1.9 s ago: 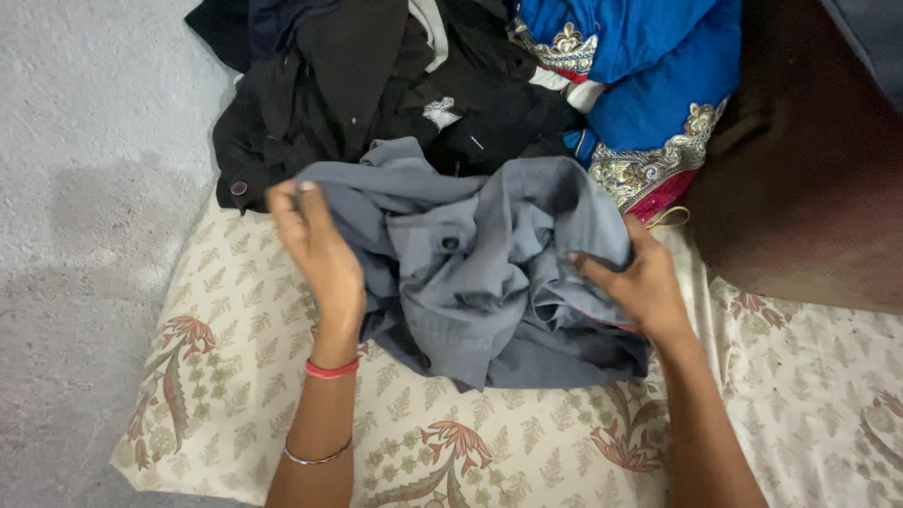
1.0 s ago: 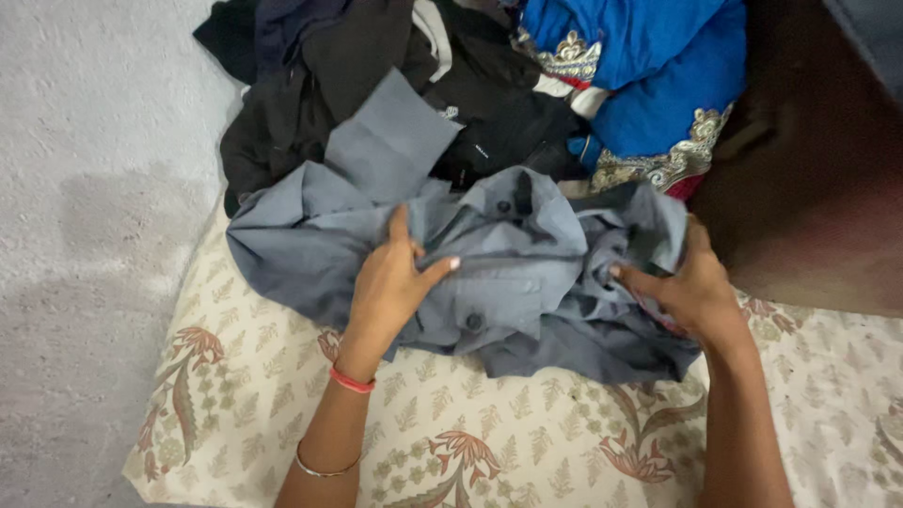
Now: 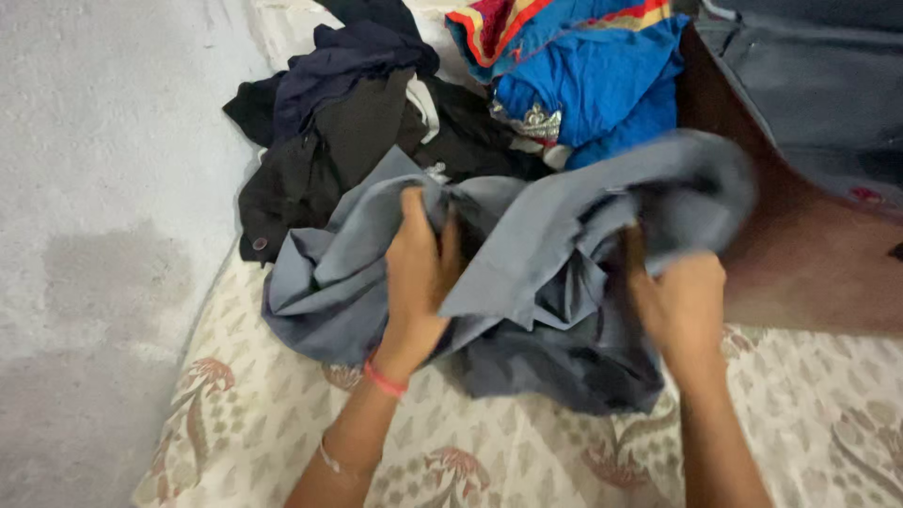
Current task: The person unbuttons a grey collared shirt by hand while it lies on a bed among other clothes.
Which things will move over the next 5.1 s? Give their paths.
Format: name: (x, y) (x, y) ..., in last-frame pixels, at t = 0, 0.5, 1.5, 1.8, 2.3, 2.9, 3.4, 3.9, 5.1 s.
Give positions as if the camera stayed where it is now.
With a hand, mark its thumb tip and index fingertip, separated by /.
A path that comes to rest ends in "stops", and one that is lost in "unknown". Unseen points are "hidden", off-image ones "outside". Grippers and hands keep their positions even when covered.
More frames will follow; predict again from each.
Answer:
grey collared shirt: (515, 268) (570, 240) (476, 196) (476, 206) (481, 242) (492, 262) (499, 274) (499, 283) (497, 286)
left hand: (451, 210)/(427, 191) (452, 216)/(427, 192) (471, 288)/(458, 272) (446, 264)/(437, 259) (376, 232)/(385, 238) (394, 262)/(397, 227) (438, 265)/(442, 251) (472, 345)/(465, 333) (492, 310)/(493, 301)
right hand: (634, 231)/(649, 244) (616, 182)/(672, 143) (528, 337)/(531, 298) (559, 326)/(567, 334) (648, 282)/(659, 276) (547, 399)/(541, 386) (509, 359)/(505, 347) (528, 323)/(529, 309) (536, 316)/(517, 319)

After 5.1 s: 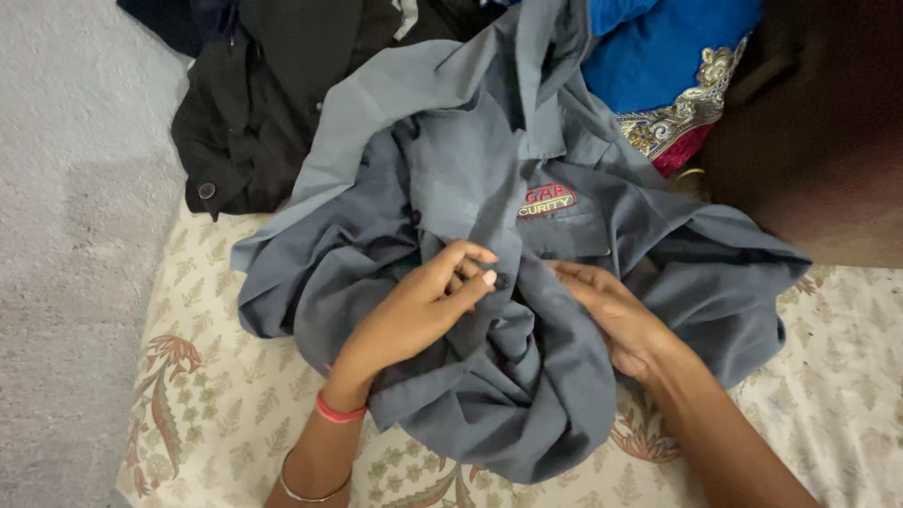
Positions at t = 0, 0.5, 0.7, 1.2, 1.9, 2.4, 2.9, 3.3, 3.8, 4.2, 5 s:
left hand: (492, 280)/(495, 263) (499, 295)/(479, 289) (497, 286)/(477, 284) (495, 291)/(476, 290) (485, 296)/(467, 298) (487, 299)/(471, 299) (485, 302)/(469, 300) (491, 296)/(475, 295) (493, 295)/(476, 294) (492, 297)/(476, 297) (488, 297)/(483, 302)
right hand: (551, 273)/(527, 273) (529, 301)/(524, 299) (528, 322)/(527, 297) (529, 338)/(531, 313) (522, 275)/(530, 277) (519, 291)/(530, 281) (539, 307)/(539, 294) (534, 309)/(537, 298) (519, 314)/(523, 307) (516, 314)/(520, 305) (517, 313)/(515, 310)

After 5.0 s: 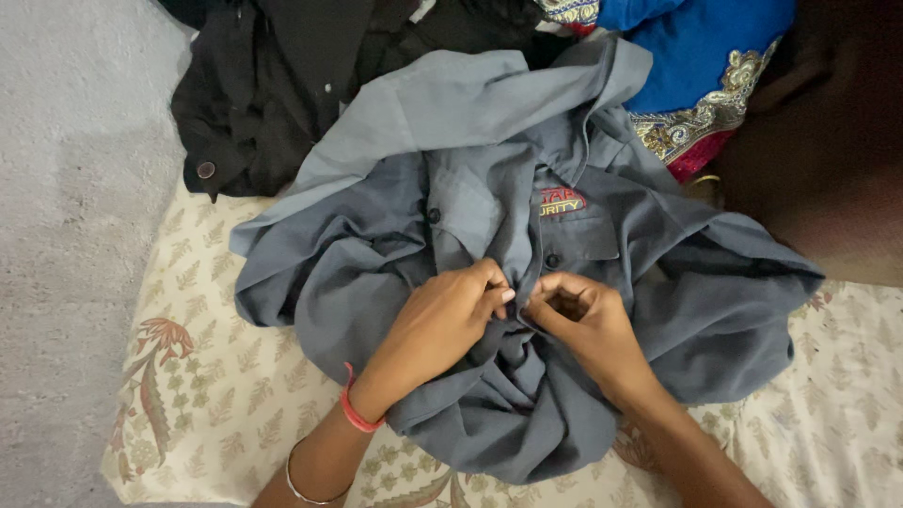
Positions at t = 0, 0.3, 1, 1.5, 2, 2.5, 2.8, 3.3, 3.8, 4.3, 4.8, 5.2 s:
left hand: (504, 290)/(498, 295) (515, 290)/(496, 300) (512, 296)/(502, 295) (515, 293)/(504, 287) (509, 291)/(488, 301) (523, 295)/(505, 298) (523, 296)/(509, 289) (532, 299)/(504, 298) (526, 287)/(519, 287) (468, 233)/(477, 227) (497, 283)/(498, 246) (480, 336)/(464, 326)
right hand: (531, 307)/(528, 305) (526, 310)/(529, 300) (523, 309)/(530, 297) (536, 291)/(534, 289) (520, 315)/(525, 296) (536, 296)/(542, 283) (554, 284)/(550, 286) (539, 294)/(544, 295) (563, 271)/(556, 290) (524, 333)/(537, 315) (537, 313)/(551, 304) (532, 324)/(537, 322)

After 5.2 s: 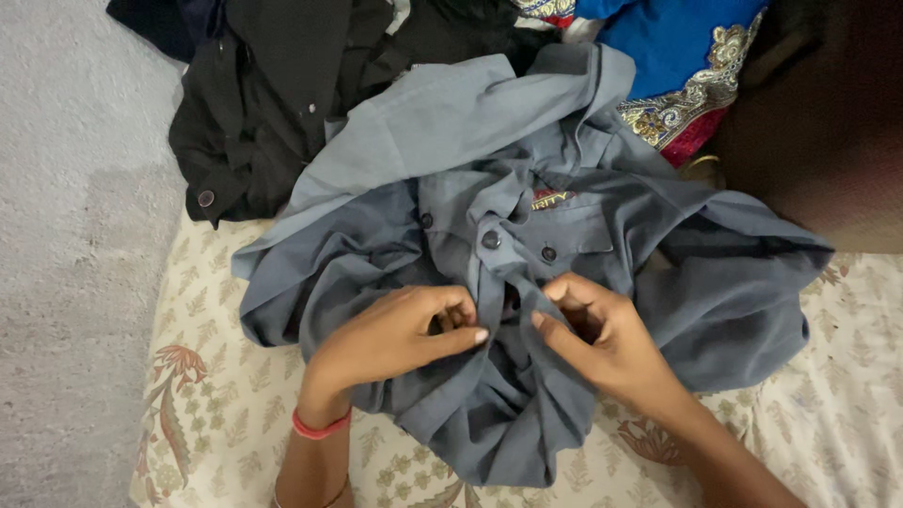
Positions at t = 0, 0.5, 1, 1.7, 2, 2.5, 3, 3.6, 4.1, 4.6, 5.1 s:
left hand: (482, 341)/(467, 332) (502, 366)/(483, 341) (503, 337)/(469, 334) (508, 331)/(491, 325) (510, 333)/(489, 328) (512, 336)/(489, 328) (509, 331)/(490, 327) (518, 331)/(497, 294) (517, 336)/(493, 310) stops
right hand: (535, 324)/(540, 322) (517, 355)/(542, 334) (523, 343)/(531, 343) (527, 340)/(534, 337) (536, 331)/(541, 327) (521, 335)/(535, 326) (526, 332)/(519, 319) (530, 324)/(525, 311) (548, 322)/(536, 307) (558, 321)/(542, 296) (544, 327)/(540, 310)

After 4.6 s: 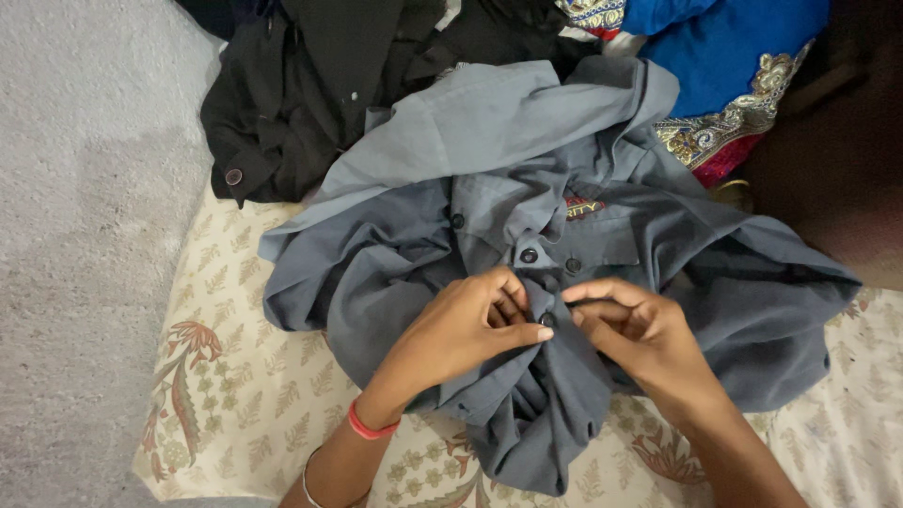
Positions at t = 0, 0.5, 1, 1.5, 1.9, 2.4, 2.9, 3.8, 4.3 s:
right hand: (581, 325)/(567, 299) (567, 330)/(564, 313) (558, 336)/(556, 322) (568, 335)/(562, 330) (569, 332)/(562, 327) (557, 346)/(567, 331) (548, 356)/(561, 341) (552, 348)/(565, 333) (553, 331)/(570, 326)

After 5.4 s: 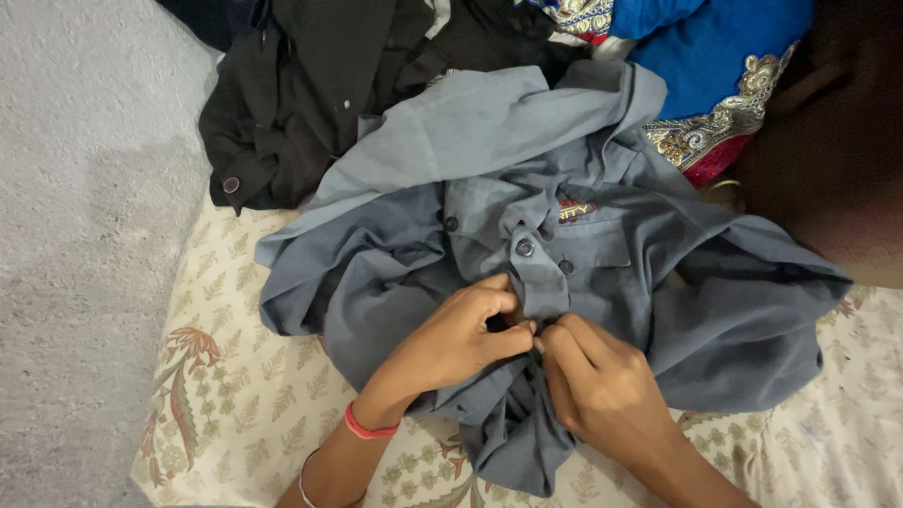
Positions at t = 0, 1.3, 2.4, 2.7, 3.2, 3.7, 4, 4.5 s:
left hand: (531, 336)/(514, 333) (531, 320)/(522, 322) (532, 317)/(521, 315) (534, 319)/(519, 314) (532, 328)/(519, 328) (537, 318)/(530, 317) (539, 311)/(520, 319) (538, 321)/(533, 316)
right hand: (549, 348)/(551, 346) (547, 328)/(563, 319) (549, 328)/(563, 319) (544, 339)/(553, 331) (543, 350)/(552, 344) (554, 334)/(560, 330) (554, 324)/(562, 329) (557, 322)/(560, 326)

